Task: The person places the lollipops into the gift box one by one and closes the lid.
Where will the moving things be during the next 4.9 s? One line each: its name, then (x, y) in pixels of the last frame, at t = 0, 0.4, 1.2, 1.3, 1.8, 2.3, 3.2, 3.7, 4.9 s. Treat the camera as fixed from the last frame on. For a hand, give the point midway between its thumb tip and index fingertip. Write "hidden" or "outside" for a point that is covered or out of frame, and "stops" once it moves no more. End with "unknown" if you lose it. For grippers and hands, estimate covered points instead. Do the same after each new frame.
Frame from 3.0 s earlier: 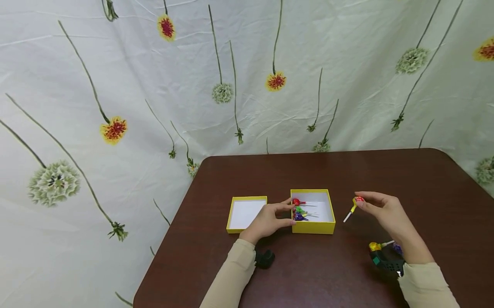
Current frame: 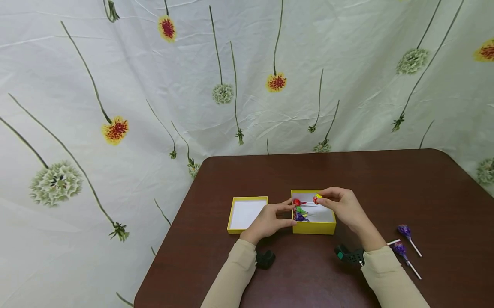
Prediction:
yellow and red lollipop: (318, 199) (313, 198) (307, 202) (306, 201) (301, 202) (299, 204) (298, 207) stops
right hand: (307, 197) (302, 197) (295, 199) (294, 199) (289, 200) (288, 203) (286, 207) (286, 204) (320, 198)

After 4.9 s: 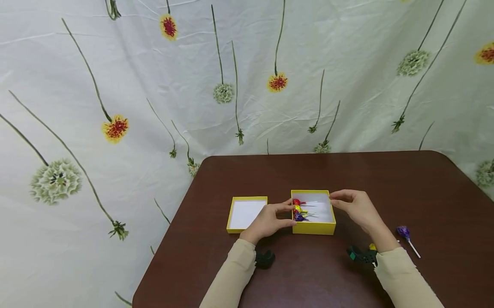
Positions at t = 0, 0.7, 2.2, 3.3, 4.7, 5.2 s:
purple lollipop: (405, 234) hidden (405, 234) (398, 230) (357, 203) (341, 197)
right hand: (320, 198) (366, 206) (390, 222) (383, 219) (343, 197) (327, 192)

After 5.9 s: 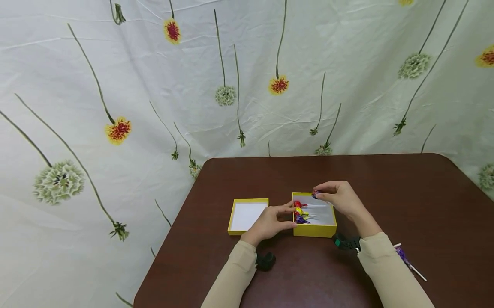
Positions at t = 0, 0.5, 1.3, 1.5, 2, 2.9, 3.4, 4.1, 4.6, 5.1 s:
purple lollipop: (316, 194) (303, 201) (298, 202) (298, 202) (298, 203) (301, 205) stops
right hand: (305, 192) (292, 197) (287, 199) (287, 200) (287, 201) (295, 195) (319, 203) (355, 235) (363, 247) (362, 248)

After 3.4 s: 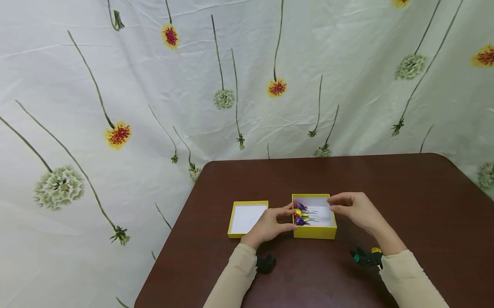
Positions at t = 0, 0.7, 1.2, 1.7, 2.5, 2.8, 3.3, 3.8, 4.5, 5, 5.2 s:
yellow and red lollipop: (376, 251) (376, 251) (377, 252) (375, 251) (363, 235) (353, 230) (332, 215) (309, 215) (301, 220) stops
right hand: (318, 204) (354, 236) (363, 248) (362, 249) (349, 233) (340, 228) (320, 214) (299, 214) (289, 219) stops

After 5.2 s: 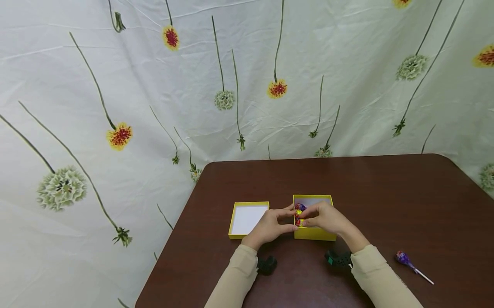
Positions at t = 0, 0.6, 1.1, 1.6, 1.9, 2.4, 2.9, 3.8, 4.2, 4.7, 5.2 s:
purple lollipop: (405, 260) (405, 260) (405, 260) (405, 260) (405, 260) (404, 259) (401, 257) (362, 222) (335, 210) (316, 201) (307, 200)
right hand: (289, 221) (302, 214) (341, 218) (375, 236) (387, 248) (388, 253) (385, 252) (346, 220) (322, 208) (304, 197) (295, 197)

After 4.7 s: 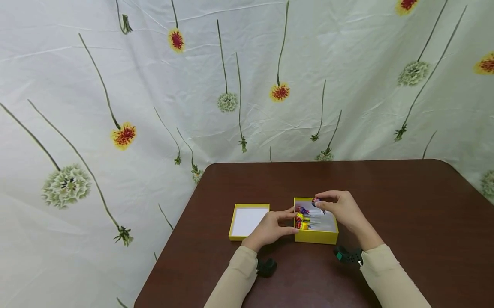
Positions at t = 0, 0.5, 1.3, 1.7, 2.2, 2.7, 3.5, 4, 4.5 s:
purple lollipop: (317, 204) (308, 203) (302, 203) stops
left hand: (289, 220) (289, 220) (289, 220) (289, 220) (288, 219) (260, 210) (235, 221) (233, 219) (233, 215)
right hand: (305, 200) (296, 200) (291, 200) (292, 200) (291, 197) (266, 207) (255, 227) stops

